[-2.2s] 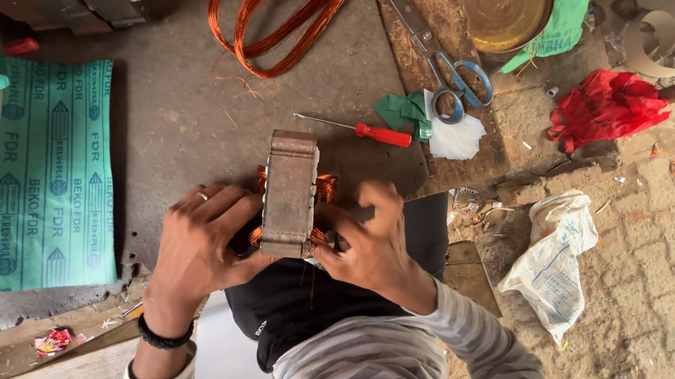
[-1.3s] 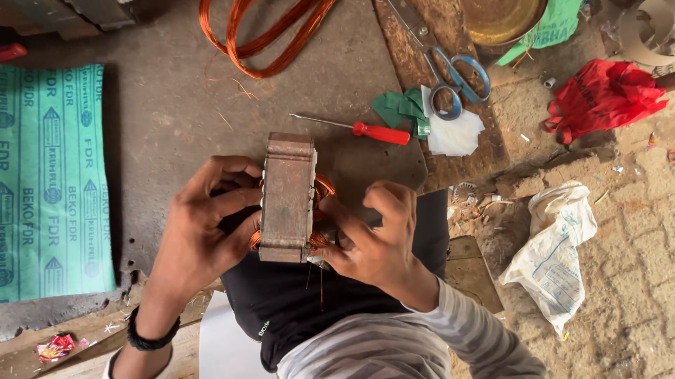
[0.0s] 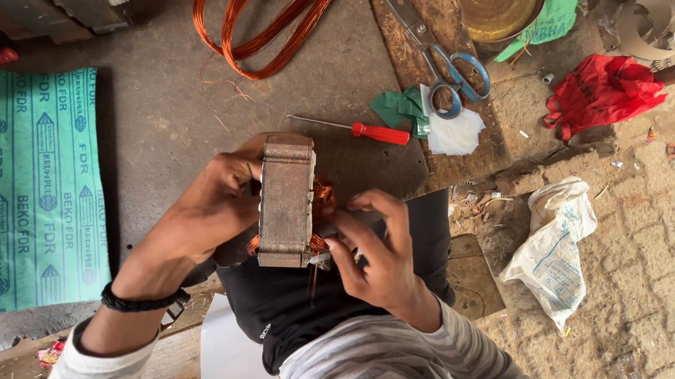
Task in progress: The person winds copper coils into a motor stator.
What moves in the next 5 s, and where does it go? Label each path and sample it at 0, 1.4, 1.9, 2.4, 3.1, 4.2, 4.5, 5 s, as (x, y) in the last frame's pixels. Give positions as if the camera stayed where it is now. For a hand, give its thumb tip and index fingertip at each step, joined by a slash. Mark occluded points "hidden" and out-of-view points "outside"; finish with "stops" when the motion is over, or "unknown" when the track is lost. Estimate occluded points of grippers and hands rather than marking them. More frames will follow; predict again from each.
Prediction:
left hand: (287, 210)/(307, 192) (262, 221)/(269, 204) (249, 227)/(273, 199) (264, 215)/(268, 196) (254, 256)/(267, 200) (254, 199)/(273, 184) (237, 214)/(259, 203) (256, 205)/(271, 187)
right hand: (331, 237)/(332, 221) (316, 220)/(320, 209) (325, 228)/(327, 218) (315, 223)/(319, 200) (321, 222)/(322, 205) (315, 224)/(317, 218) (315, 224)/(316, 215) (318, 230)/(317, 223)

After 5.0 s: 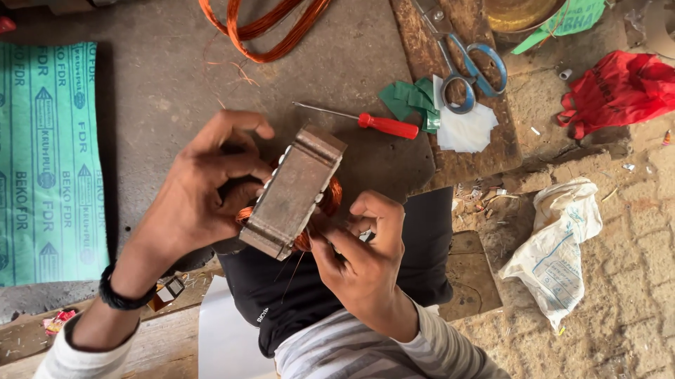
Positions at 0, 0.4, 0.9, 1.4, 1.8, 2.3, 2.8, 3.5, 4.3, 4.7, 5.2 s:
metal motor stator: (293, 192) (295, 190) (294, 189) (297, 188) (293, 191) (294, 197) (297, 198) (296, 196) (294, 191) (300, 193) (310, 192)
left hand: (259, 197)/(275, 180) (247, 202)/(281, 189) (261, 199)/(272, 181) (235, 207)/(268, 194) (282, 247)/(270, 197) (275, 257)/(270, 197) (276, 260)/(271, 202) (274, 255)/(270, 196) (281, 283)/(267, 180) (266, 181)/(275, 138) (269, 172)/(277, 142)
right hand: (322, 225)/(322, 218) (319, 218)/(324, 210) (316, 224)/(322, 218) (317, 217)/(324, 211) (319, 241)/(330, 230) (366, 281)/(367, 266) (325, 236)/(327, 222) (312, 233)/(314, 220) (310, 226)/(312, 219) stops

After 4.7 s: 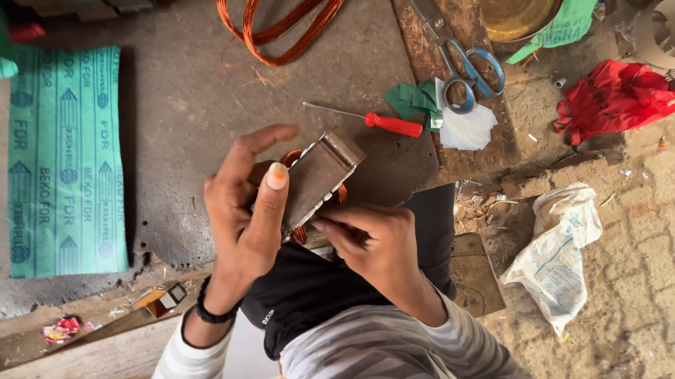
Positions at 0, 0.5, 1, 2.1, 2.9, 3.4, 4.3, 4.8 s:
metal motor stator: (311, 183) (320, 183) (311, 171) (308, 167) (307, 161) (314, 172) (318, 174) (314, 189)
left hand: (282, 165)/(289, 130) (284, 159)/(290, 134) (266, 132)/(284, 121) (271, 128)/(296, 142) (260, 109)/(293, 126) (274, 134)/(303, 146) (288, 145)/(303, 165) (294, 168)/(318, 167)
right hand: (322, 218)/(324, 211) (320, 217)/(324, 213) (316, 216)/(320, 204) (329, 213)/(315, 207) (301, 212)/(305, 203) (364, 197)/(326, 206) (364, 196)/(323, 206) (371, 184)/(353, 144)

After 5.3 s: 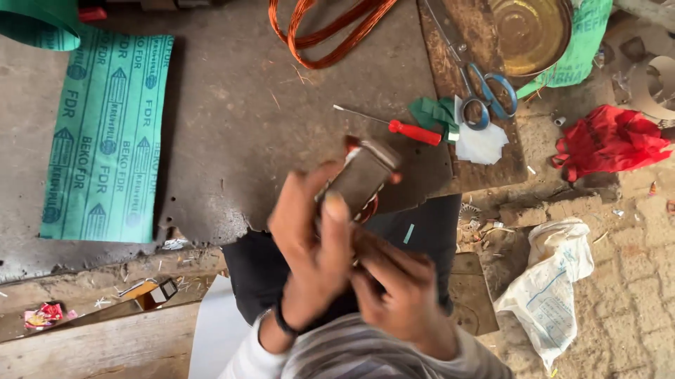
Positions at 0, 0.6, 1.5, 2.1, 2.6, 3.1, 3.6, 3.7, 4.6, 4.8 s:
metal motor stator: (356, 184) (330, 148) (329, 146) (335, 156) (331, 170) (323, 153) (309, 159) (312, 164) (320, 179) (320, 179)
left hand: (335, 189)/(334, 164) (274, 94)/(309, 101) (266, 94)/(305, 105) (354, 225)/(325, 189) (349, 216)/(322, 225) (260, 207)/(239, 148) (298, 129)/(257, 85) (297, 154)/(254, 127) (220, 316)/(217, 287) (298, 318)/(290, 296)
right hand: (351, 262)/(352, 241) (339, 188)/(338, 184) (322, 200)/(332, 191) (347, 210)/(364, 181) (360, 207)/(372, 202) (335, 217)/(332, 177) (347, 225)/(322, 214) (395, 155)/(393, 155) unknown

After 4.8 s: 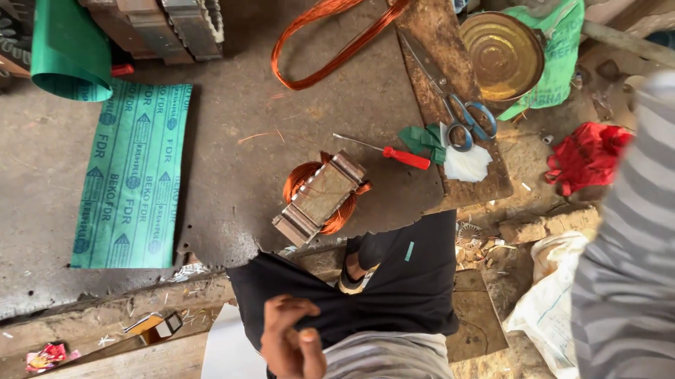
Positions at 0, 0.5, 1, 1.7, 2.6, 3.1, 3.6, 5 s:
copper wire coil: hidden (433, 275) (357, 274) (364, 284) (456, 266) (410, 206) (384, 199) (372, 193)
left hand: (309, 327)/(301, 306) (429, 297)/(420, 268) (379, 293)/(368, 287) (256, 291)/(264, 280) (289, 223)/(263, 160) (274, 225)/(283, 208) (275, 233)/(284, 212) (284, 223)/(293, 201)

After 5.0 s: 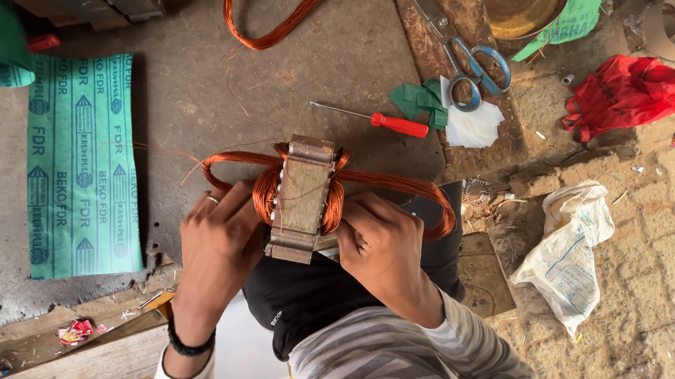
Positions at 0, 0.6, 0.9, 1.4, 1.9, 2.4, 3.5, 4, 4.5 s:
copper wire coil: (353, 189) (351, 190) (355, 187) (353, 188) (352, 204) (348, 210) (342, 212) stops
left hand: (261, 221)/(267, 198) (250, 212)/(260, 203) (254, 211)/(266, 193) (257, 226)/(263, 216) (248, 173)/(250, 147) (235, 188)/(253, 176) (245, 212)/(268, 162) (260, 199)/(272, 169) (259, 198)/(272, 167)
right hand: (341, 216)/(339, 213) (339, 223)/(337, 214) (345, 218)/(345, 209) (342, 222)/(339, 219) (358, 198)/(363, 177) (358, 205)/(348, 197) (344, 203)/(341, 194) (342, 201)/(340, 190) (339, 201)/(338, 189)

